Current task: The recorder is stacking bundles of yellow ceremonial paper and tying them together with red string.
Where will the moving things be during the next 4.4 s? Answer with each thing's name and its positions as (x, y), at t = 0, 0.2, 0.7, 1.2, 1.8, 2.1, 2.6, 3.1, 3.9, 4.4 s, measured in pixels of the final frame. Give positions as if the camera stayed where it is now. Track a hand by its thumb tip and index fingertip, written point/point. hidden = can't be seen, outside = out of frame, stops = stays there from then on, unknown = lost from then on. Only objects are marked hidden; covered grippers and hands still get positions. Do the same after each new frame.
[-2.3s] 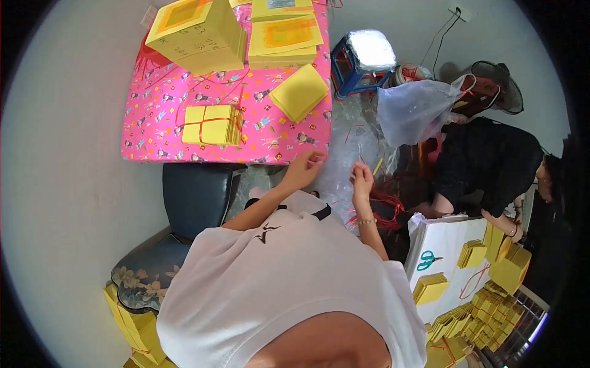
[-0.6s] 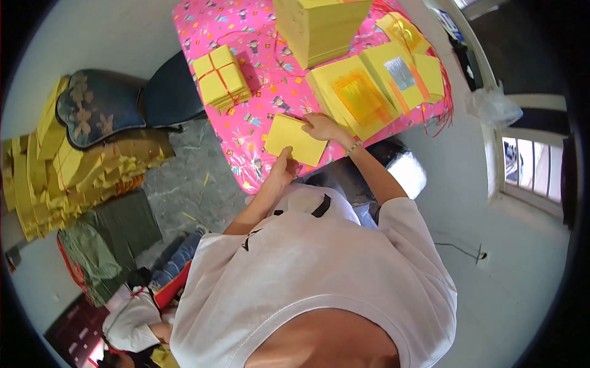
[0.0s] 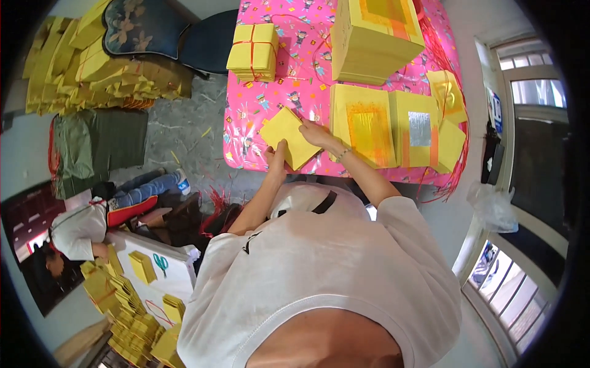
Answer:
left hand: (281, 141)/(280, 143) (278, 140)/(273, 140) (280, 138)/(270, 142) (279, 135)/(272, 133) (266, 144)/(242, 144) (281, 143)/(260, 141) (304, 145)/(268, 134) (300, 145)/(268, 129) (298, 146)/(263, 129) (306, 140)/(266, 127)
right hand: (298, 127)/(298, 124) (296, 130)/(299, 120) (298, 129)/(296, 117) (292, 135)/(299, 117) (299, 172)/(301, 149) (306, 190)/(307, 166) (295, 182)/(302, 162) (294, 178)/(303, 150) (291, 180)/(297, 160) (299, 181)/(300, 164)

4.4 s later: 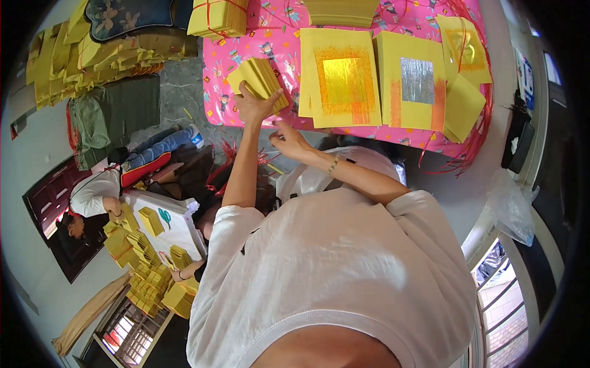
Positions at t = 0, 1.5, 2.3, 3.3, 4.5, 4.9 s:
stack of folded yellow paper: (257, 83) (239, 100) stops
bunch of gold-foil yellow sheets: (342, 79) (331, 60) (339, 67) (351, 63) (352, 63) (358, 71)
left hand: (282, 93)/(242, 83) (310, 80)/(307, 63) (322, 91)/(320, 74) (340, 77)/(333, 57) (338, 57)/(335, 47) (341, 66)/(337, 48)
right hand: (274, 136)/(278, 118) (352, 59)/(350, 38) (342, 87)/(345, 57) (347, 81)/(353, 61) (356, 63)/(355, 50) (362, 78)/(364, 56)

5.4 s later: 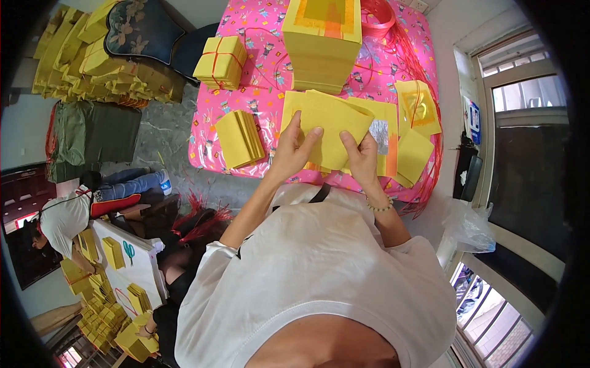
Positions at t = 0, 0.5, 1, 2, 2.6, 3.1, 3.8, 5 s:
bunch of gold-foil yellow sheets: (334, 129) (334, 132) (326, 140) (292, 153) (248, 164) (229, 141) (237, 136) (232, 129)
left hand: (320, 129)/(314, 112) (321, 129)/(318, 109) (315, 132)/(311, 112) (281, 148)/(276, 131) (237, 164)/(233, 154) (219, 139)/(222, 135) (229, 136)/(216, 131) (245, 131)/(236, 117)
right hand: (343, 134)/(341, 122) (342, 131)/(341, 121) (351, 117)/(344, 115) (307, 153)/(305, 155) (275, 181)/(279, 185) (305, 165)/(305, 160) (315, 163)/(316, 158) (318, 173)/(320, 161)

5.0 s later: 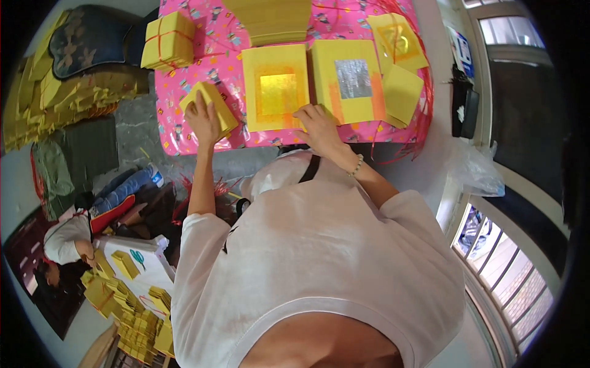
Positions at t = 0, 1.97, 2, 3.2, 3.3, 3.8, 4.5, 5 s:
thick stack of folded yellow paper: (402, 95) (416, 94) (420, 92) (283, 91) stops
left hand: (212, 104)/(198, 92) (349, 110)/(352, 91) (352, 109)/(353, 89) (290, 116)/(262, 78) (290, 116)/(264, 79) stops
right hand: (299, 130)/(298, 116) (409, 104)/(430, 101) (411, 103)/(433, 99) (295, 119)/(299, 74) (295, 120)/(299, 72) (298, 120)/(312, 69) (306, 119)/(320, 88) (305, 115)/(318, 79)

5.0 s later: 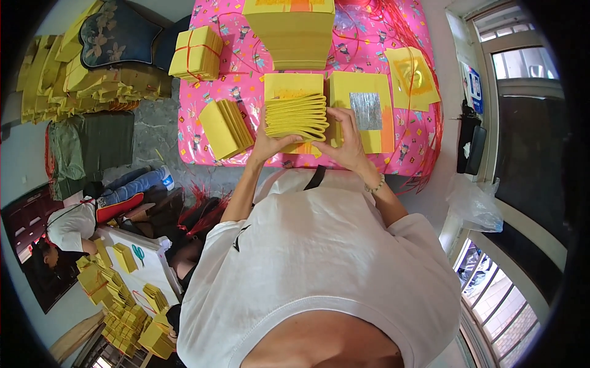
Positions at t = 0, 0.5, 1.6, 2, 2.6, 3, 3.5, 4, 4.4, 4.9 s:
thick stack of folded yellow paper: (297, 117) (290, 103) stops
left hand: (300, 140)/(282, 107) (297, 105)/(284, 89) (283, 111)/(269, 92) (286, 109)/(271, 89) (332, 145)/(336, 122) (349, 159)/(360, 136) (359, 148)/(367, 126) (347, 138)/(373, 123) (359, 156)/(374, 133) (355, 144)/(368, 128)
right hand: (316, 143)/(330, 110) (309, 124)/(322, 90) (300, 119)/(316, 91) (304, 116)/(321, 87) (387, 137)/(394, 125) (386, 137)/(395, 126) (387, 123)/(389, 116) (384, 153)/(389, 134) (386, 151)/(389, 140) (382, 153)/(393, 137)

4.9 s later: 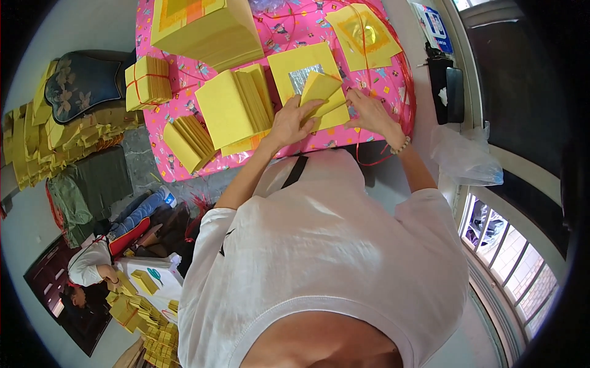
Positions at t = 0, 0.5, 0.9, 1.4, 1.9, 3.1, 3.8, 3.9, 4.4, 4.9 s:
bunch of silver-foil yellow sheets: (309, 84) (307, 83) (308, 83) (308, 83) (308, 83) (307, 83) (304, 73) (303, 68) (326, 87) (328, 88)
left hand: (313, 123)/(321, 102) (312, 119)/(318, 100) (319, 133)/(322, 103) (317, 134)/(319, 102) (316, 131)/(320, 101) (310, 126)/(318, 99) (302, 111)/(303, 95) (297, 110)/(298, 98) (300, 116)/(292, 103) (300, 112)/(290, 102)
right hand: (346, 123)/(353, 103) (348, 123)/(347, 101) (344, 116)/(346, 98) (338, 113)/(340, 100) (344, 111)/(349, 107) (343, 102)/(347, 99) (348, 78)/(338, 77) (353, 65)/(341, 62) (364, 48)/(339, 48) (371, 54)/(342, 54)

